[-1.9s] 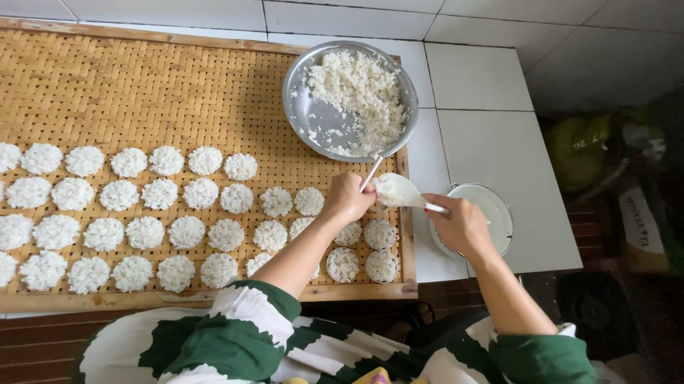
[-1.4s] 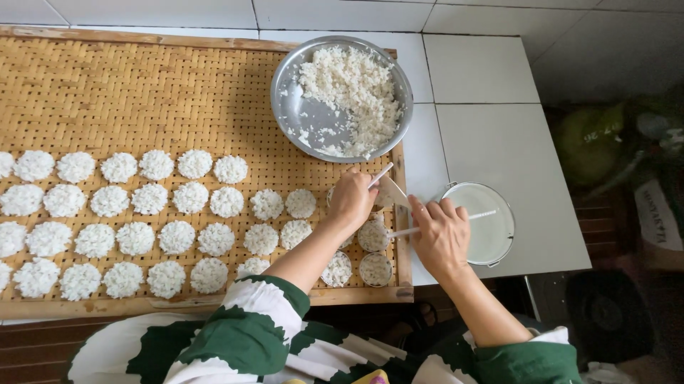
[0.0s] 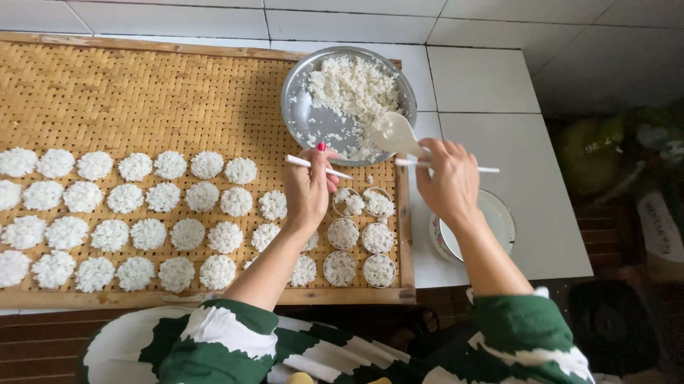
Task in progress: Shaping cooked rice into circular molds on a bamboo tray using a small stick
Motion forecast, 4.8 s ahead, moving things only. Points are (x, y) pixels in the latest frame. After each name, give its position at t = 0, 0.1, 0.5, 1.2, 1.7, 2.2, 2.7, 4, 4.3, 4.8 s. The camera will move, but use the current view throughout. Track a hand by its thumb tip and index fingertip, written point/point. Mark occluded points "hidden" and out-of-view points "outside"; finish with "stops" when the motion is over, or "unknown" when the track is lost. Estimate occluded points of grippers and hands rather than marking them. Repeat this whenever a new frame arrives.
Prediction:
white plastic rice paddle: (406, 143) (392, 137) (390, 127) (368, 154) (376, 149) (380, 199) (391, 184) (384, 128) stops
thin white stick: (318, 167) (318, 169) (306, 167) (311, 159) (303, 159) (320, 210) (331, 217) (310, 169) (262, 209) (259, 223)
thin white stick: (447, 166) (426, 145) (431, 117) (407, 145) (422, 144) (428, 208) (443, 210) (394, 179) (394, 179) (379, 185)
left hand: (323, 147)/(341, 160) (321, 147)/(337, 159) (311, 151)/(319, 154) (309, 145)/(318, 156) (300, 143)/(314, 151) (326, 198)/(333, 203) (344, 207)/(340, 212) (298, 151)/(322, 158) (245, 191)/(278, 194) (237, 207)/(271, 210)
right hand: (422, 162)/(422, 145) (406, 146)/(403, 138) (407, 128)/(403, 130) (387, 154)/(376, 148) (402, 151)/(395, 142) (403, 204)/(388, 197) (419, 207)/(403, 186) (384, 185)/(379, 183) (383, 187)/(372, 183) (366, 188)/(366, 191)

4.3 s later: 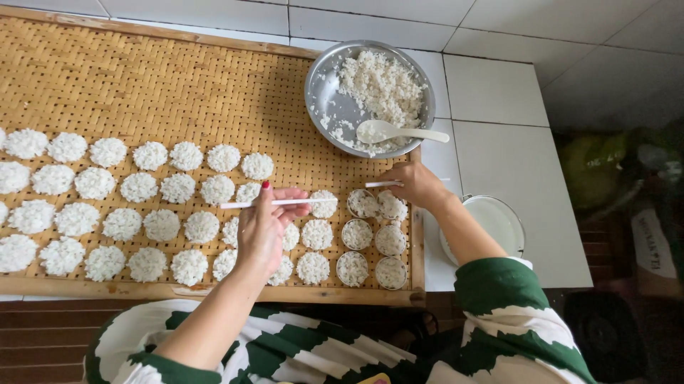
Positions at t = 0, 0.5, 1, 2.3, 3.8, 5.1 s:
thin white stick: (278, 203) (273, 216) (277, 218) stops
thin white stick: (404, 182) (390, 187) (389, 191) (405, 211) (407, 198) (425, 195)
left hand: (263, 184)/(294, 189) (253, 200)/(285, 204) (260, 199)/(292, 208) stops
right hand: (393, 189)/(382, 184) (376, 189)/(376, 192) (380, 203)/(380, 196) (385, 220)/(386, 214) (396, 218)/(407, 211) (413, 216)/(418, 206)

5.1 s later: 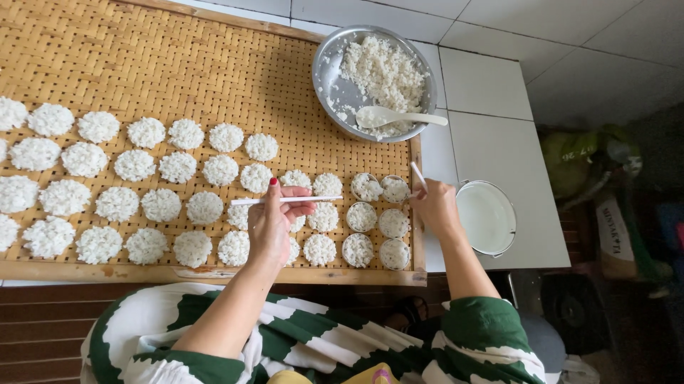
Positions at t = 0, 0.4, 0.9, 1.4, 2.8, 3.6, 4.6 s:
thin white stick: (287, 199) (288, 199) (287, 200) (287, 200) (337, 213) (337, 205) (336, 207)
thin white stick: (423, 182) (423, 180) (428, 183) (413, 191) (411, 169) (417, 225) (396, 213)
left hand: (269, 180)/(302, 191) (269, 180)/(302, 191) (269, 181)/(302, 191) (271, 181)/(303, 192) (329, 196)/(353, 206) (343, 200)/(350, 198) (341, 201)/(348, 198)
right hand: (412, 202)/(416, 193) (413, 197)/(414, 193) (415, 199)/(416, 192) (404, 204)/(403, 202) (401, 178)/(392, 188) (414, 220)/(407, 215) (396, 215)/(388, 209)

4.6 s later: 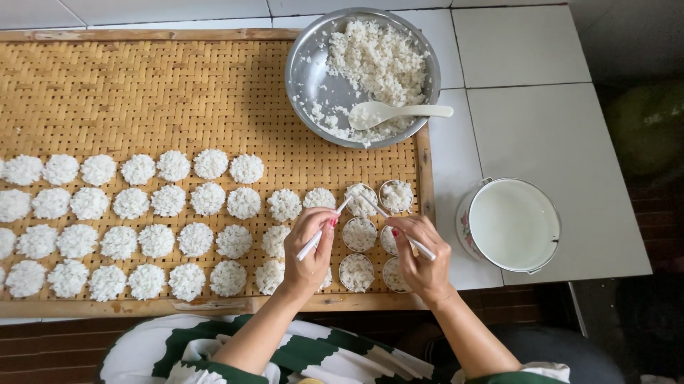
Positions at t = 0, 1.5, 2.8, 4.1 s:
thin white stick: (324, 228) (322, 235) (333, 241) (325, 237)
thin white stick: (398, 227) (426, 227) (422, 226) (410, 226)
left hand: (329, 220)/(338, 216) (328, 226)/(336, 222) (338, 233)/(347, 231) (329, 228)/(336, 227)
right hand: (397, 228)/(387, 223) (422, 219)/(406, 224) (428, 218)/(411, 221) (411, 221)/(397, 223)

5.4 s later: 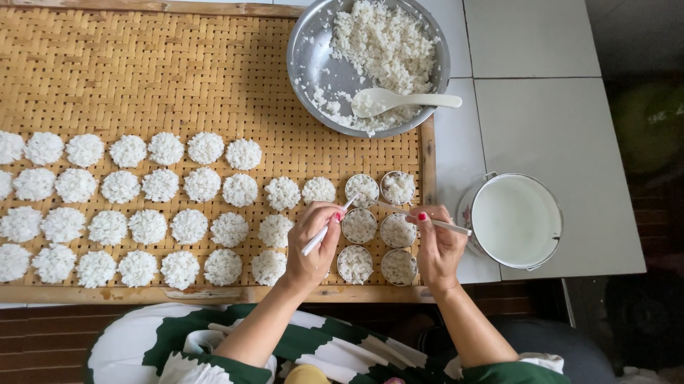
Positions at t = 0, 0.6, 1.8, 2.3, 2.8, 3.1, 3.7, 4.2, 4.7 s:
thin white stick: (330, 224) (331, 224) (360, 211) (369, 221) (370, 210) (365, 200) (368, 188) (368, 190) (396, 213)
thin white stick: (423, 218) (428, 213) (441, 210) (441, 211) (442, 211) (438, 213) (456, 212) stops
left hand: (337, 215)/(344, 215) (336, 213)/(344, 213) (366, 203)/(373, 199) (378, 210)/(383, 210) (376, 199)/(383, 197) (372, 188)/(378, 184) (375, 178)/(381, 178) (374, 180)/(381, 179) (404, 208)/(413, 207)
right hand: (422, 210)/(408, 214) (429, 207)/(413, 208) (444, 205)/(430, 210) (447, 203)/(432, 210) (444, 205)/(431, 210) (444, 205)/(428, 207) (459, 205)/(447, 213) (466, 202)/(454, 210) (466, 201)/(453, 209)

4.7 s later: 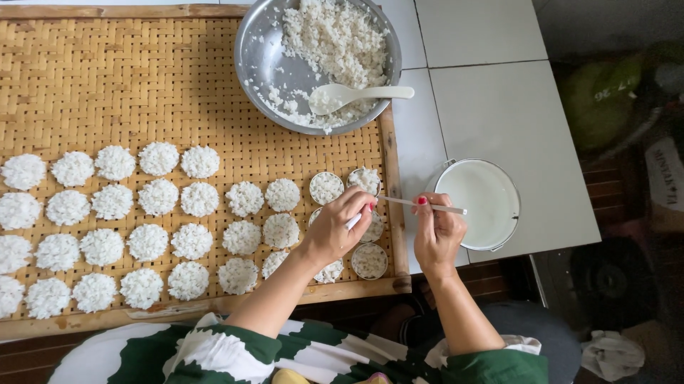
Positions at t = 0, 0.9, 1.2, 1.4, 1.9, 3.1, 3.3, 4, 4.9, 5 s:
thin white stick: (361, 212) (360, 217) (362, 214) (357, 216) (358, 216) (322, 210) (312, 216) (265, 246) stops
thin white stick: (420, 204) (421, 206) (419, 206) (425, 206) (420, 205) (415, 206) (407, 206) (409, 209) (399, 203) (399, 203)
left hand: (368, 207)/(377, 205) (369, 207)/(376, 206) (370, 205)/(377, 204) (364, 203)/(373, 202) (366, 208)/(374, 206) (329, 197)/(336, 192) (318, 206)/(325, 203) (275, 239)/(280, 230) stops
right hand: (425, 195)/(414, 204) (425, 197)/(413, 208) (420, 197)/(409, 207) (427, 197)/(413, 207) (421, 196)/(411, 207) (415, 200)/(403, 204) (406, 201)/(397, 206) (409, 207)/(399, 205) (399, 205)/(394, 200) (402, 203)/(394, 200)

